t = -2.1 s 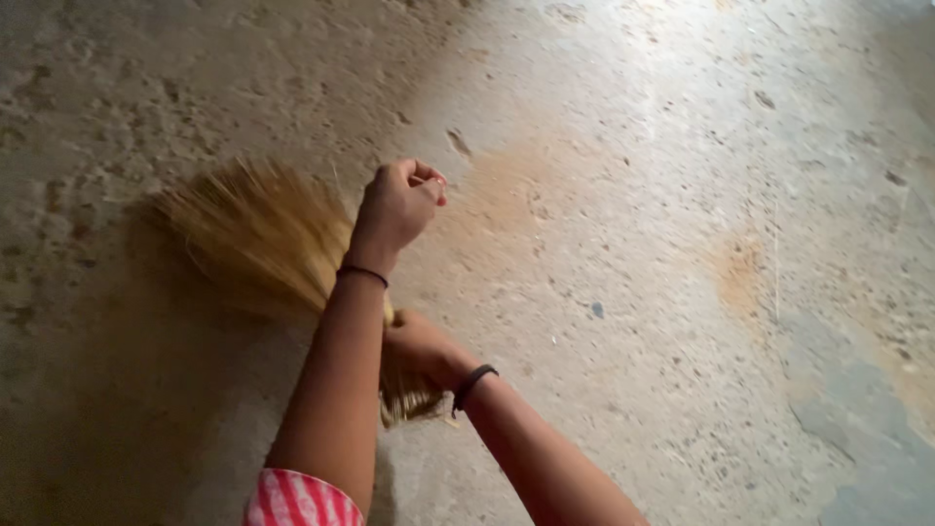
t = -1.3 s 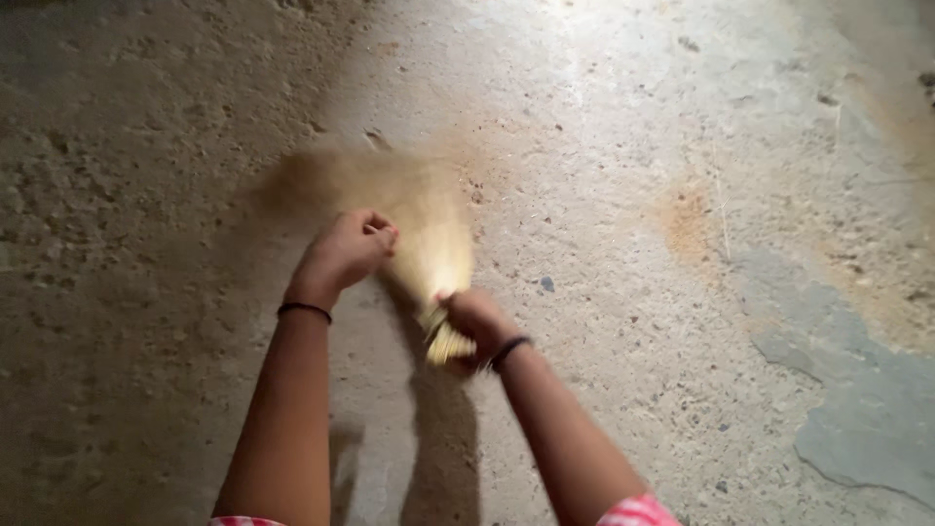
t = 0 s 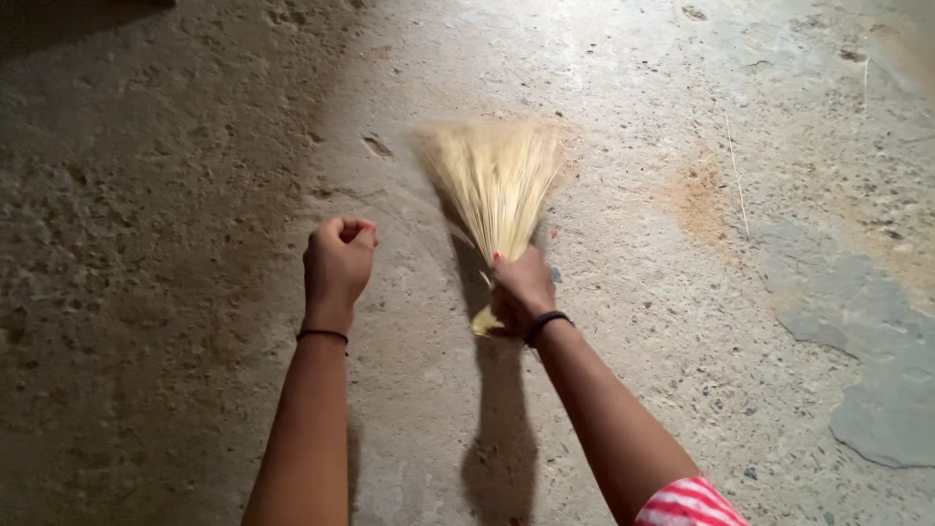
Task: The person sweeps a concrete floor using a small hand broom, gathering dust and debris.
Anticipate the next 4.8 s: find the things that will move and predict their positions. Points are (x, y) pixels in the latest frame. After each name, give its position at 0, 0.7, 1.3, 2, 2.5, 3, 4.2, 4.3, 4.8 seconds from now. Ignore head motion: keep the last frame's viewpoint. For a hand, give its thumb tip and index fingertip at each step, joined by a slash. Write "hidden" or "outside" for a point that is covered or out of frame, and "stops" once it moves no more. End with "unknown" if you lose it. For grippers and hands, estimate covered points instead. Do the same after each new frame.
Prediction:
small straw hand broom: (497, 216) (430, 214) (374, 161) (408, 276) (452, 202) (458, 183) (511, 147) (552, 142) (514, 151)
left hand: (371, 225)/(373, 235) (419, 232)/(424, 256) (404, 225)/(385, 214) (356, 264)/(352, 261) (412, 200)/(447, 178) (412, 205)/(436, 181) (474, 179)/(468, 169) (499, 197)/(494, 187) (483, 172)/(487, 152)
right hand: (495, 264)/(495, 276) (423, 295)/(430, 270) (414, 311)/(421, 279) (439, 241)/(428, 239) (486, 162)/(477, 163) (527, 203)/(522, 208) (549, 165)/(556, 162) (520, 144)/(555, 137) (520, 152)/(552, 136)

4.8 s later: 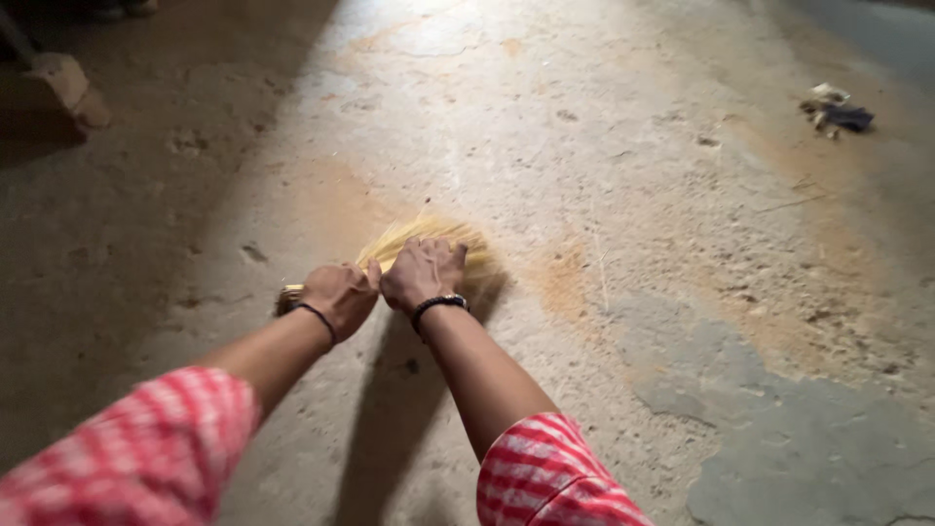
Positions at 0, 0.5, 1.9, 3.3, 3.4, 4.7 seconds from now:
small straw hand broom: (392, 263) (488, 365) (352, 253) (371, 153) (396, 142) (315, 210)
left hand: (361, 287)/(366, 266) (473, 354)/(491, 354) (310, 266)/(328, 252) (356, 230)/(370, 232) (387, 242)/(390, 238) (181, 293)/(188, 297)
right hand: (379, 271)/(415, 251) (459, 262)/(478, 257) (403, 200)/(427, 213) (355, 216)/(387, 241) (355, 212)/(378, 232) (358, 234)/(365, 228)

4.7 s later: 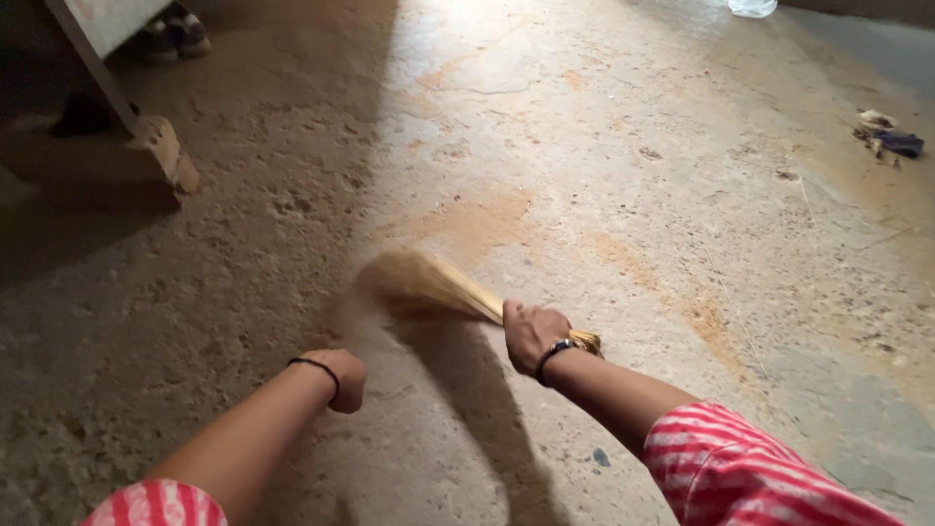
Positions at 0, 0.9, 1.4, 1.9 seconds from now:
small straw hand broom: (467, 298) (387, 382) (349, 326) (401, 261)
left hand: (337, 394)/(338, 395) (364, 356)/(375, 346) (318, 342)/(319, 341) (310, 372)/(314, 365)
right hand: (517, 325)/(520, 316) (441, 385)/(449, 382) (411, 368)/(425, 383) (440, 313)/(447, 316)

